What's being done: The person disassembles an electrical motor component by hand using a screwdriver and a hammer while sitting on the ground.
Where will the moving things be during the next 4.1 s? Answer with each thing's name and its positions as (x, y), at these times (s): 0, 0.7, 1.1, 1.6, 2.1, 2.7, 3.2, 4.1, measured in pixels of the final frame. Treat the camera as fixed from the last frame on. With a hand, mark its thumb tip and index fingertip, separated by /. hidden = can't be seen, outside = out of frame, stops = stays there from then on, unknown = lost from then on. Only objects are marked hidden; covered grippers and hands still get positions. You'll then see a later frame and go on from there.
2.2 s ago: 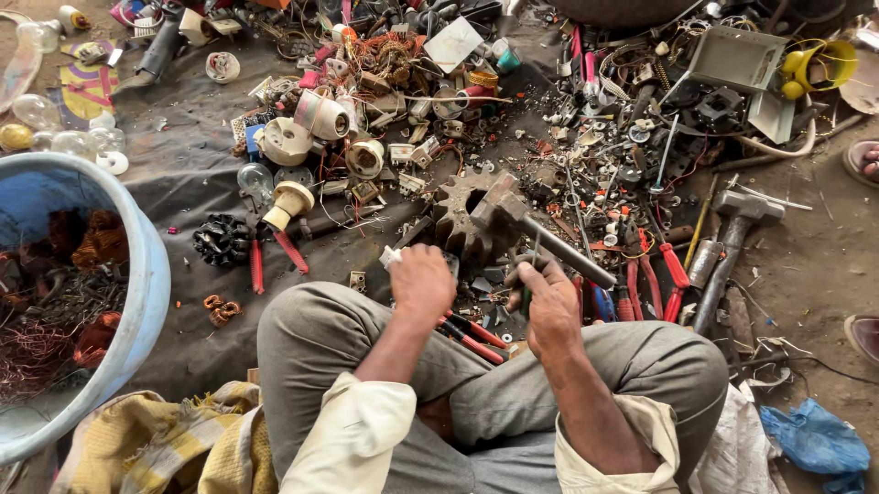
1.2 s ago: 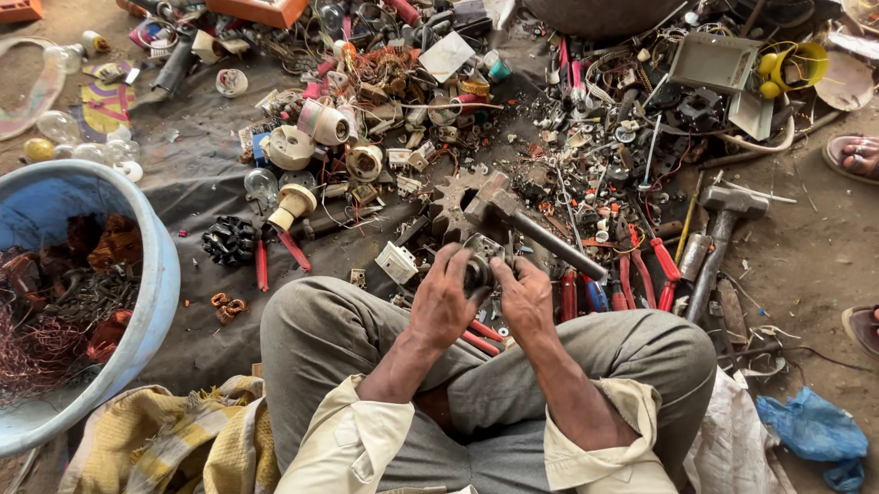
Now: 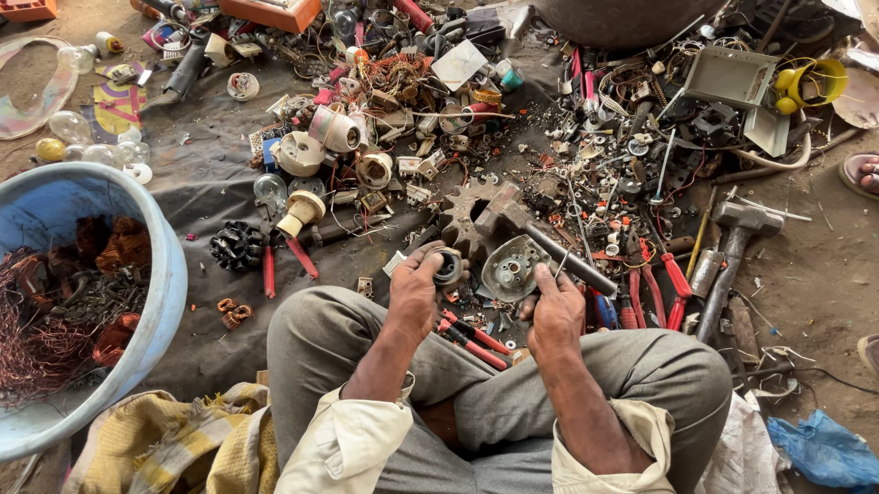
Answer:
green-handled screwdriver: (556, 274) (550, 271) (547, 271) (549, 270) (514, 283) (512, 272) stops
grey metal motor end cover: (512, 269) (507, 274) (506, 276) (508, 274) (476, 298) stops
small round dark motor part: (445, 266) (443, 256) (452, 258) (451, 253) (475, 264) (478, 271) (471, 269) (471, 268)
left hand: (437, 254)/(444, 243) (420, 240)/(442, 234) (440, 248)/(440, 236) (481, 266)/(454, 235) (469, 266)/(469, 249) (471, 267)/(479, 256) (477, 271)/(469, 249) (483, 274)/(473, 251)
right hand: (542, 266)/(536, 266) (534, 266)/(526, 270) (532, 268)/(525, 272) (533, 267)/(525, 268) (478, 297)/(496, 248) (473, 295)/(480, 256) (492, 277)/(485, 275) (492, 278)/(487, 267)

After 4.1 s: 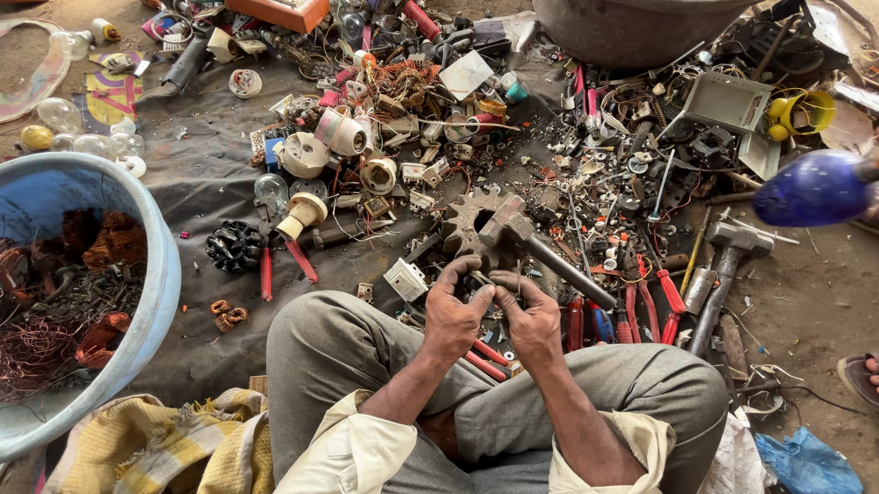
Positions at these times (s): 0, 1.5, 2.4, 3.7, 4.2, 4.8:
green-handled screwdriver: (518, 279) hidden hidden hidden (465, 279) (469, 280)
grey metal motor end cover: (473, 308) (473, 308) (473, 308) (457, 268) stops
left hand: (490, 287)/(479, 263) (377, 204)/(375, 199) (382, 212)/(382, 207) (416, 219)/(460, 226) (419, 216)/(461, 221) (435, 229)/(470, 232)
right hand: (498, 291)/(493, 280) (557, 171)/(564, 172) (579, 166)/(575, 164) (446, 289)/(452, 271) (469, 295)/(464, 277) (476, 293)/(473, 277)

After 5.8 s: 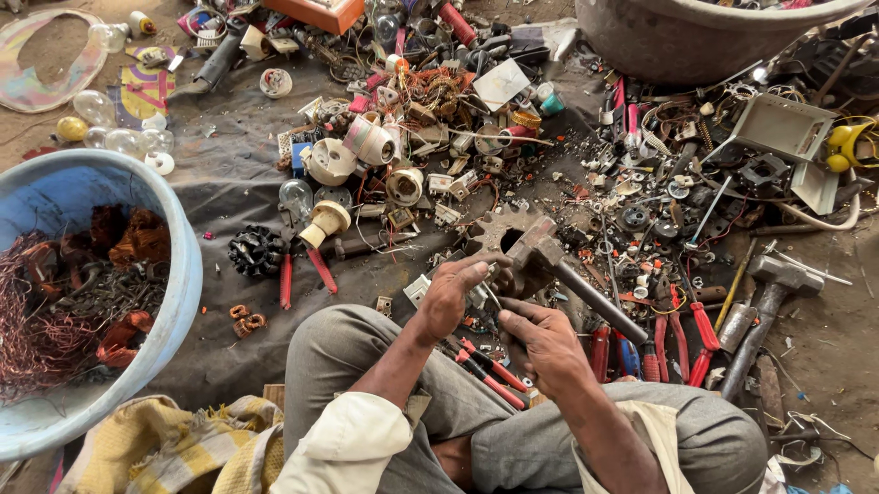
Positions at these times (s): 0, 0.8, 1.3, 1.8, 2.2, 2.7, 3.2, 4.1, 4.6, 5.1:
left hand: (480, 265)/(509, 263) (474, 257)/(504, 264) stops
right hand: (505, 314)/(493, 302) (511, 312)/(515, 308) (500, 310)/(507, 302) (503, 308)/(516, 303) (496, 311)/(511, 315) (496, 311)/(508, 305) (510, 304)/(519, 295) (488, 292)/(493, 295) (495, 292)/(496, 293) (477, 301)/(479, 288)

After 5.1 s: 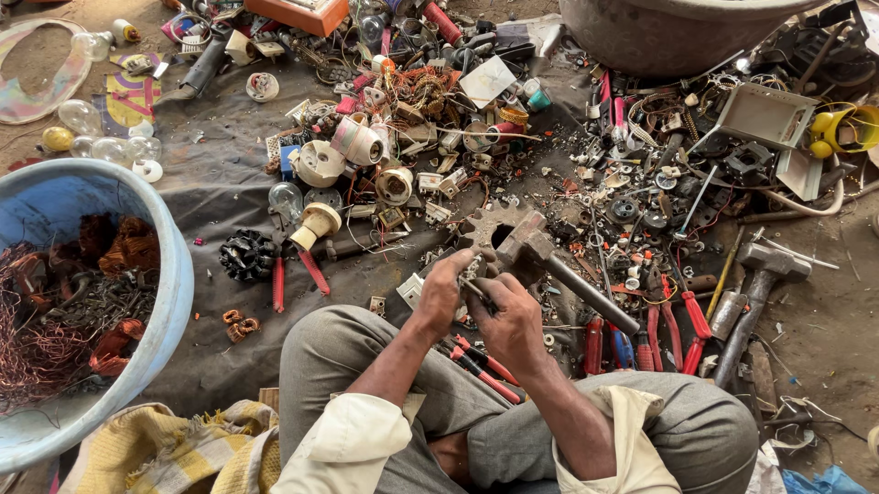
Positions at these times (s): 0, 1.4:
left hand: (463, 252)/(492, 258) (431, 237)/(466, 240)

